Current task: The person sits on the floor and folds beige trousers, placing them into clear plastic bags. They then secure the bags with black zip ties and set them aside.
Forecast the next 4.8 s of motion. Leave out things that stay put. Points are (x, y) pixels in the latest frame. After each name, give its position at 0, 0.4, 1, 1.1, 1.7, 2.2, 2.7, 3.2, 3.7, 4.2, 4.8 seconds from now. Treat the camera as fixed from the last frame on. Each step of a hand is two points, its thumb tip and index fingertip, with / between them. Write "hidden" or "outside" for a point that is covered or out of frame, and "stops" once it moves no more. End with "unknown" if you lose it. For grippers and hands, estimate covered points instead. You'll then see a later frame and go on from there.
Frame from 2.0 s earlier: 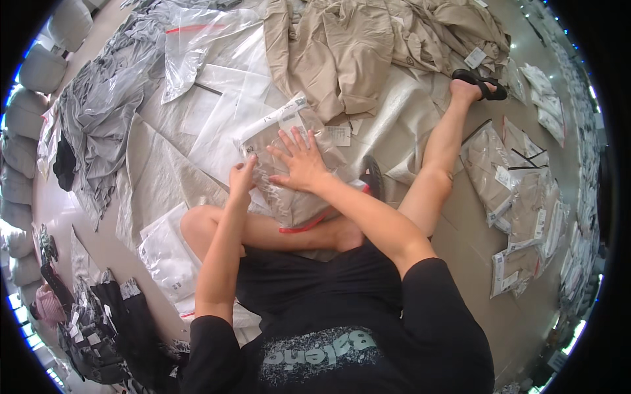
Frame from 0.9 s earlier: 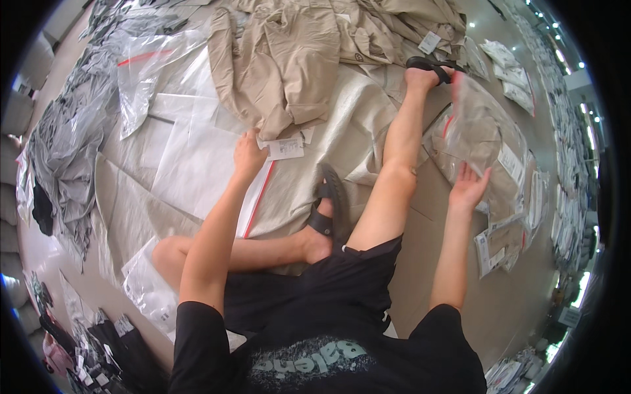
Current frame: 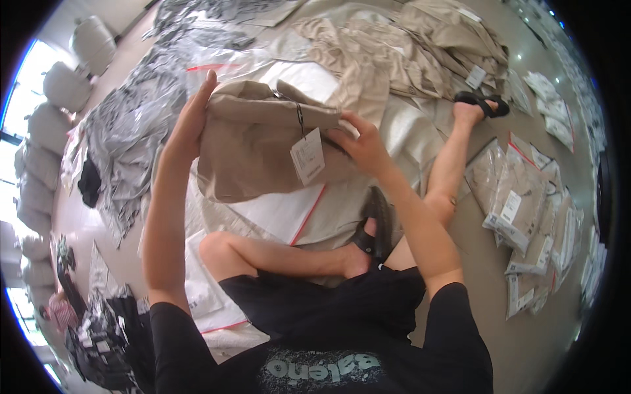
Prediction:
beige jacket with white tags: (276, 138) (288, 200) (260, 126) (251, 109) (262, 165) (271, 162) (276, 164) (266, 152) (259, 135) (290, 149) (307, 152)
left hand: (216, 80)/(237, 93) (246, 190)/(240, 200) (152, 91)/(145, 108) (133, 69)/(132, 88) (113, 149)/(105, 161) (199, 132)/(190, 126) (210, 195)/(214, 209) (201, 168)/(199, 167) (280, 192)/(278, 171) (287, 220)/(280, 193) (272, 194)/(273, 187)
right hand: (331, 134)/(332, 114) (318, 152)/(319, 162) (331, 29)/(338, 41) outside/(335, 6) (408, 64)/(402, 64) (339, 116)/(338, 95) (348, 146)/(339, 134) (245, 161)/(250, 140) (327, 134)/(330, 131) (312, 112)/(309, 111) (330, 81)/(330, 87)

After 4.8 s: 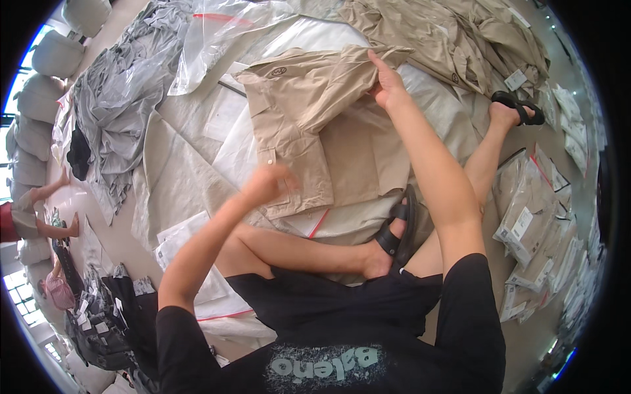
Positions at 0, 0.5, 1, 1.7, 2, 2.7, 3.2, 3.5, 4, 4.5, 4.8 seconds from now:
beige jacket with white tags: (330, 130) (320, 133) (324, 131) (301, 135) (296, 149) (294, 150) (290, 149) (293, 148) (294, 144) (297, 141) (293, 121)
left hand: (287, 178)/(288, 169) (269, 89)/(266, 85) (259, 103)/(258, 94) (269, 169)/(291, 166) (266, 173)/(266, 164) (298, 216)/(293, 202) (307, 229)/(308, 220) (319, 251)/(312, 249) (305, 166)/(304, 143) (307, 163)/(308, 142) (297, 143)/(296, 132)
right hand: (368, 51)/(364, 56) (330, 195)/(307, 189) (389, 145)/(386, 130) (285, 186)/(272, 167) (342, 187)/(348, 154) (334, 129)/(330, 130) (297, 87)/(297, 78) (309, 86)/(315, 76) (291, 81)/(293, 65) (299, 59)/(311, 56) (343, 118)/(335, 103)

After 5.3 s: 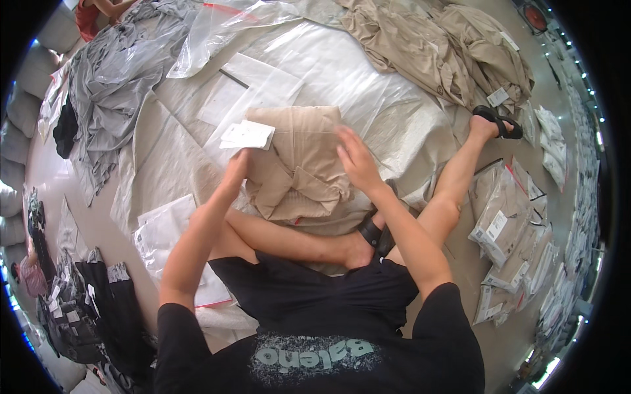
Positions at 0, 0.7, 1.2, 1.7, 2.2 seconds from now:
left hand: (249, 148)/(252, 151) (253, 145)/(245, 143) (272, 132)/(265, 120) (283, 149)/(248, 129) (273, 145)/(255, 151)
right hand: (341, 150)/(333, 134) (308, 190)/(314, 177) (318, 166)/(345, 148) (321, 155)/(327, 150) (323, 164)/(326, 157)

